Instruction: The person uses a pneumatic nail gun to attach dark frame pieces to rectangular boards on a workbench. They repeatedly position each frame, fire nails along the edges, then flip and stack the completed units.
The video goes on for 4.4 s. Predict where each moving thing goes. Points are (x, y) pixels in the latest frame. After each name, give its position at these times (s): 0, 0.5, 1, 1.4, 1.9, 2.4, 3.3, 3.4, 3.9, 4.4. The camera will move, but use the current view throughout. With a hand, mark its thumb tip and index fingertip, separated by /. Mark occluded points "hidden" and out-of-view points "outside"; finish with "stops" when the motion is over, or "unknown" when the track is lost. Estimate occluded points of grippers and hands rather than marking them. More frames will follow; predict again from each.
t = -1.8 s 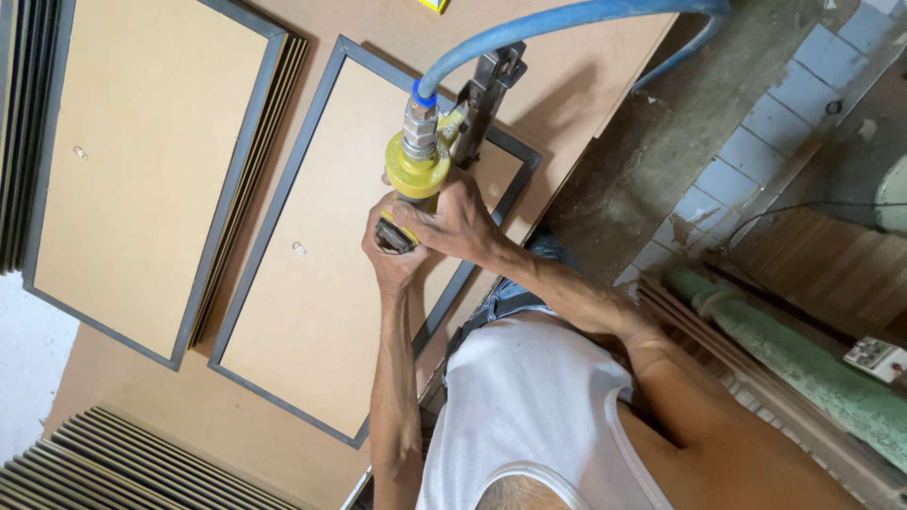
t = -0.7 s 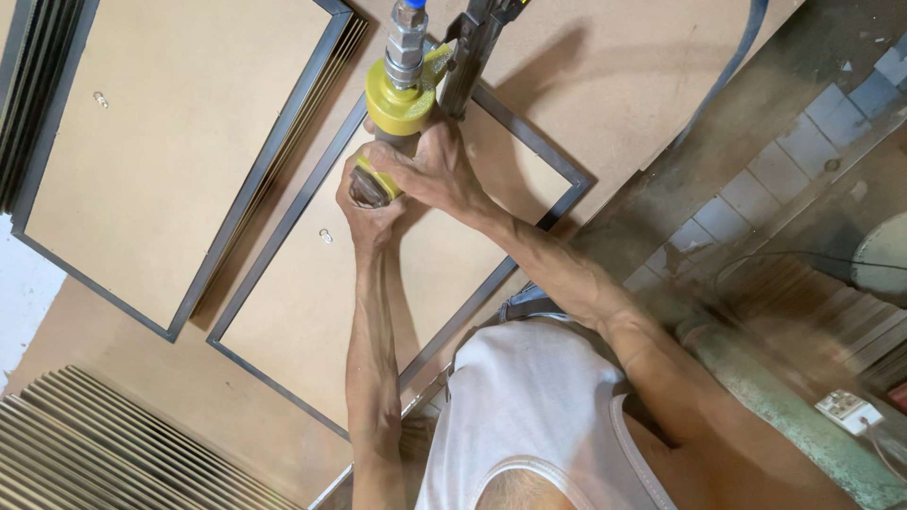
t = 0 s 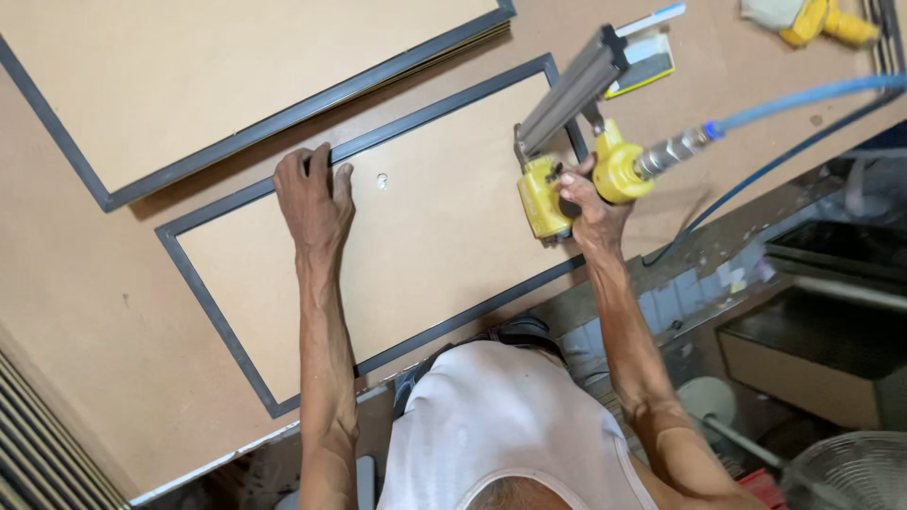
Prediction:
yellow pneumatic nail gun: (581, 163) (569, 125) (558, 115) (491, 156) (409, 159) (417, 158) (254, 171) (253, 171) (291, 234) (315, 249)
left hand: (351, 168)/(327, 145) (385, 161)/(357, 157) (392, 159)/(362, 154) (364, 164)/(343, 155) (354, 170)/(353, 158) (355, 160)/(352, 153) (311, 335)/(270, 320) (315, 332)/(274, 318) (309, 336)/(269, 320) (311, 328)/(273, 314)
right hand: (565, 184)/(582, 168) (573, 142)/(580, 137) (559, 133)/(562, 125) (496, 175)/(504, 164) (417, 181)/(424, 163) (433, 185)/(435, 169) (290, 189)/(275, 181) (289, 190)/(273, 184) (323, 257)/(314, 249) (351, 265)/(340, 263)

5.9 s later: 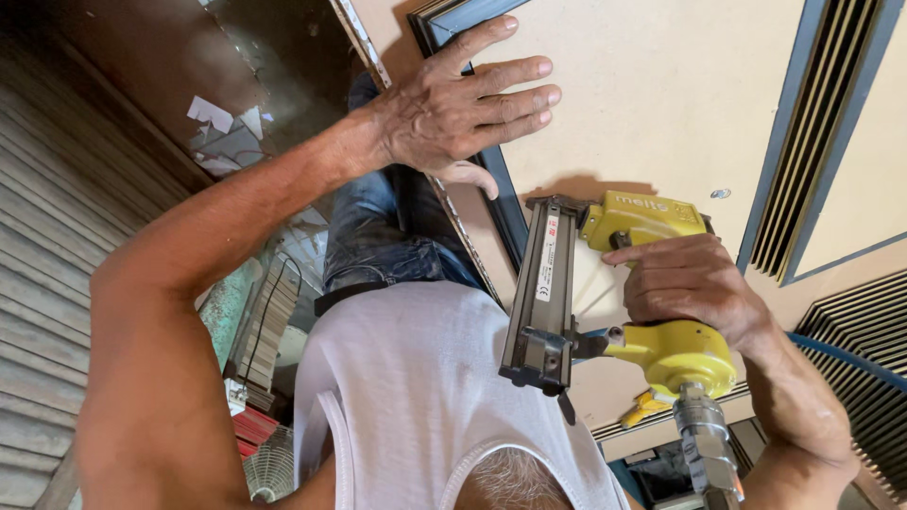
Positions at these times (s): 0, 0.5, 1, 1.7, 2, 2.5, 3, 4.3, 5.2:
yellow pneumatic nail gun: (624, 290) (633, 295) (633, 392) (632, 396) (656, 400) (591, 353) (587, 365) (560, 390) (570, 421)
dark-framed rectangular board: (645, 120) (645, 120) (645, 120) (645, 120) (645, 120) (635, 191) (773, 128) outside outside
left hand: (474, 200)/(541, 115) (479, 199)/(544, 116) (532, 264)/(577, 248) (520, 292)/(572, 254) (541, 210)/(575, 153) outside outside (661, 166)/(710, 125) (644, 223)/(694, 160)
right hand: (629, 321)/(645, 318) (631, 338)/(641, 324) (625, 419)/(643, 416) (631, 431)/(642, 422) (633, 407)/(642, 410) (576, 351)/(583, 360) (585, 362)/(589, 372) (552, 398)/(562, 403) (547, 428)/(566, 423)

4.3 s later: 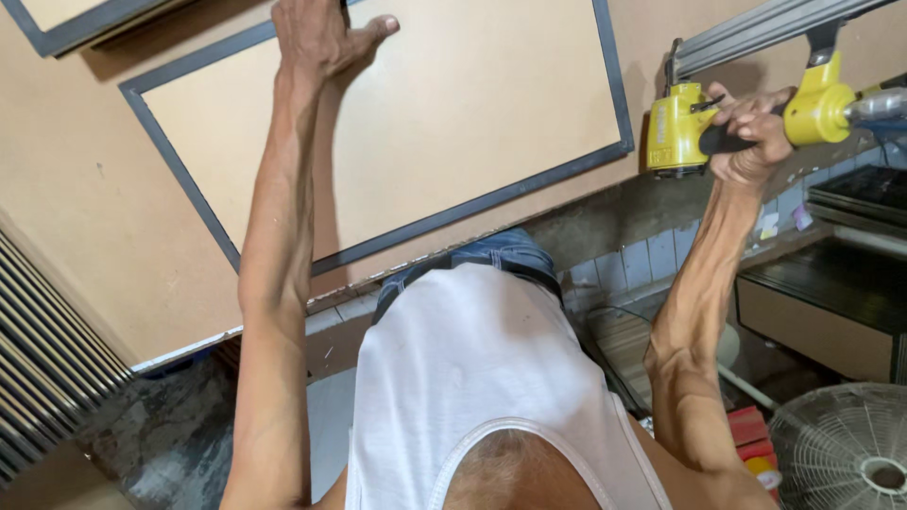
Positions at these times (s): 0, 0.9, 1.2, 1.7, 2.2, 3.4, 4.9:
yellow pneumatic nail gun: (744, 102) (712, 143) (653, 137) (605, 119) (562, 112) (566, 10) (619, 28)
left hand: (397, 32)/outside (438, 57)/(378, 6) (539, 232)/(540, 129) (524, 175)/(541, 101) (502, 175)/(505, 111) (491, 99)/(495, 55) (392, 69)/(364, 57)
right hand: (752, 117)/(771, 99) (705, 183)/(716, 148) (609, 129)/(623, 125) (579, 131)/(601, 111) (547, 130)/(565, 111) (527, 23)/outside (615, 49)/(622, 42)

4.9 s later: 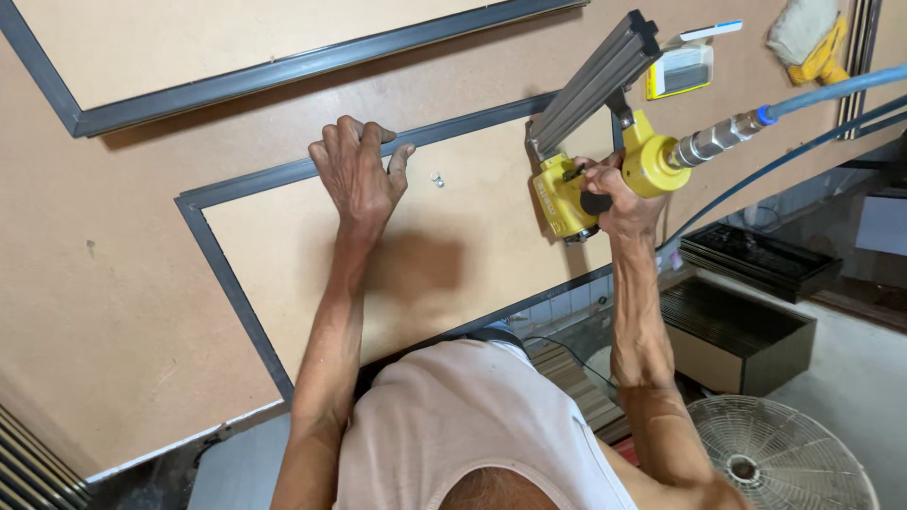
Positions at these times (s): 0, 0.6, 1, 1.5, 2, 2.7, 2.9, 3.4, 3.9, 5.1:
yellow pneumatic nail gun: (607, 156) (603, 159) (489, 177) (456, 171) (426, 180) (297, 152) (299, 152) (335, 227) (332, 233) (404, 55)
left hand: (410, 149)/(387, 137) (424, 148)/(401, 140) (360, 159)/(331, 147) (366, 148)/(339, 138) (333, 238)/(258, 228) (309, 302)/(273, 296) (310, 303)/(275, 296) (314, 289)/(280, 281) (312, 280)/(284, 274) (410, 318)/(334, 276)
right hand: (603, 170)/(608, 166) (602, 183)/(600, 175) (502, 220)/(502, 202) (470, 206)/(470, 188) (449, 218)/(453, 200) (340, 182)/(338, 168) (342, 179)/(339, 167) (371, 254)/(371, 244) (376, 257)/(379, 252) (473, 102)/(465, 97)

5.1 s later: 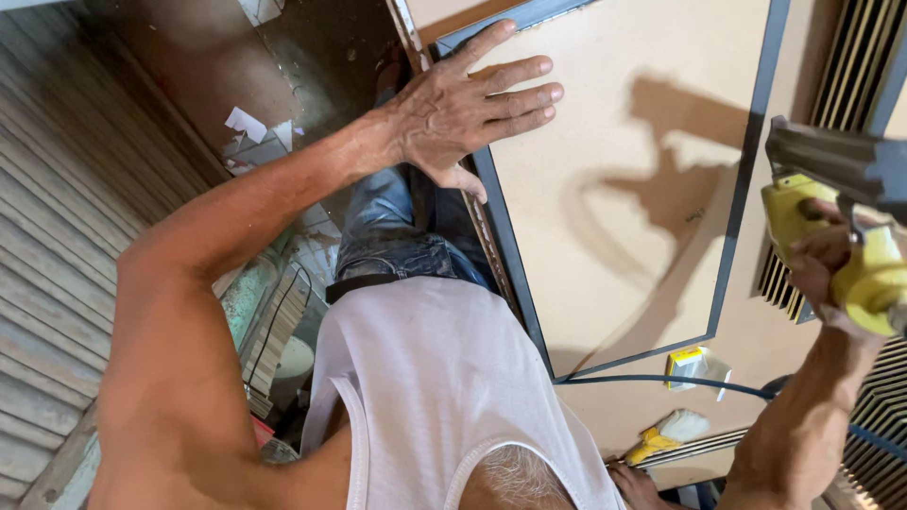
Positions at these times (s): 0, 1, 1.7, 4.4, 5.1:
yellow pneumatic nail gun: (843, 213) (604, 282) (608, 396) (596, 422) (586, 424)
dark-framed rectangular board: (624, 177) (624, 177) (624, 177) outside (863, 79)
left hand: (467, 203)/(550, 111) (475, 208)/(556, 119) (501, 297)/(569, 252) outside (787, 206)/(896, 167)
right hand: (776, 275)/(782, 268) (614, 327)/(632, 315) (622, 433)/(638, 426) (601, 419)/(604, 429) (587, 419)/(592, 431)

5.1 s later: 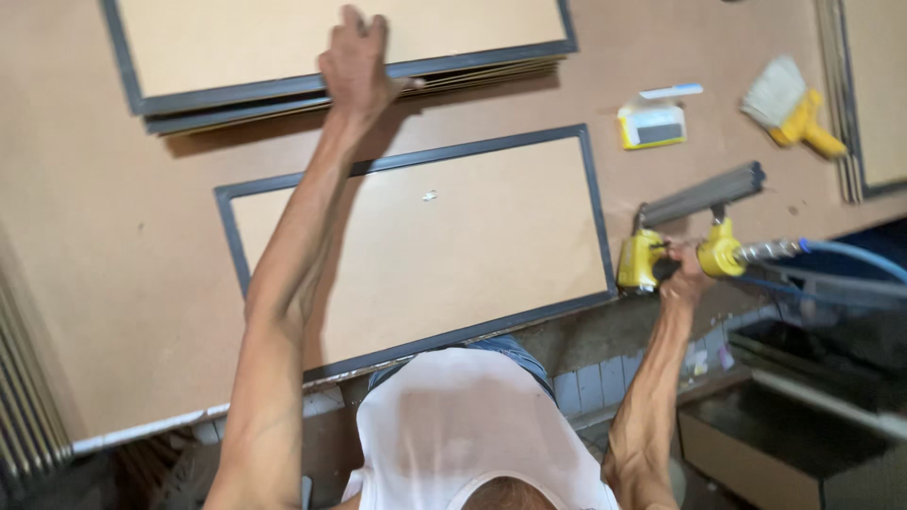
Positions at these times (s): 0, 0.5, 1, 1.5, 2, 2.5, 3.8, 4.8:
yellow pneumatic nail gun: (687, 238) (686, 234) (687, 231) (685, 249) (668, 366) (620, 302) (520, 218) (526, 173)
dark-framed rectangular board: (340, 28) (398, 42) (381, 50) (247, 58) stops
left hand: (428, 77)/(383, 13) (177, 86)/(132, 104) (121, 61)/(93, 85) (511, 167)/(492, 124) (532, 176)/(506, 131) (515, 343)/(537, 265) (475, 264)/(474, 215) (476, 222)/(471, 179)
right hand: (680, 236)/(698, 233) (696, 224)/(705, 225) (692, 230)/(703, 227) (682, 255)/(697, 244) (664, 390)/(673, 379) (606, 303)/(619, 288) (502, 229)/(524, 214) (508, 178)/(529, 164)

